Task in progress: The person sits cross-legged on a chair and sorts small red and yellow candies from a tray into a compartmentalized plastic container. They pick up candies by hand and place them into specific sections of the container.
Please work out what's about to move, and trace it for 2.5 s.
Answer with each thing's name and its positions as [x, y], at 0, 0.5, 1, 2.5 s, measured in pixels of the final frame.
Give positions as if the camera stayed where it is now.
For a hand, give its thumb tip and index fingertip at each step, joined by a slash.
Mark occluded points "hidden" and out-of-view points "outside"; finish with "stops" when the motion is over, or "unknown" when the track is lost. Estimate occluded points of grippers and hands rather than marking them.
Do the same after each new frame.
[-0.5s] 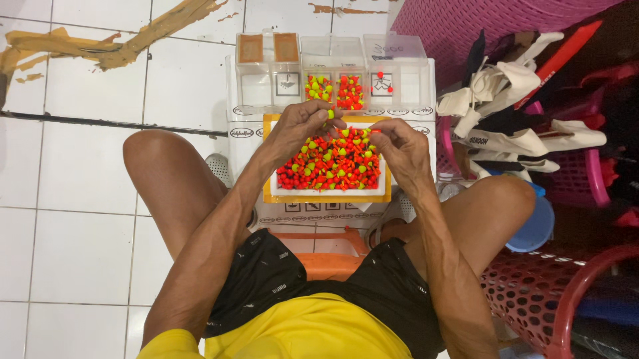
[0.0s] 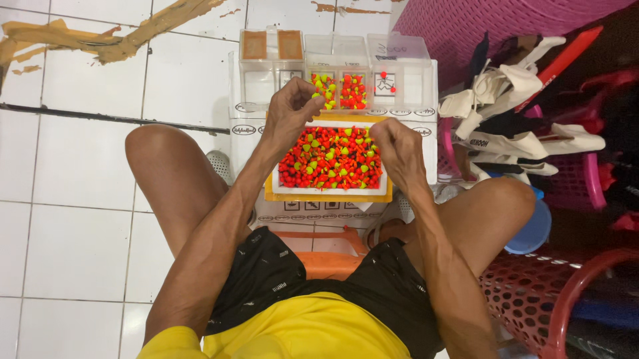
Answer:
red candy: [367, 104] [358, 81] hidden hidden
left hand: [324, 99]/[317, 94] [319, 103]/[313, 101] [323, 109]/[318, 107] [325, 100]/[324, 96]
right hand: [369, 127]/[370, 141] [353, 87]/[358, 82] [346, 111]/[347, 94] [381, 140]/[370, 138]

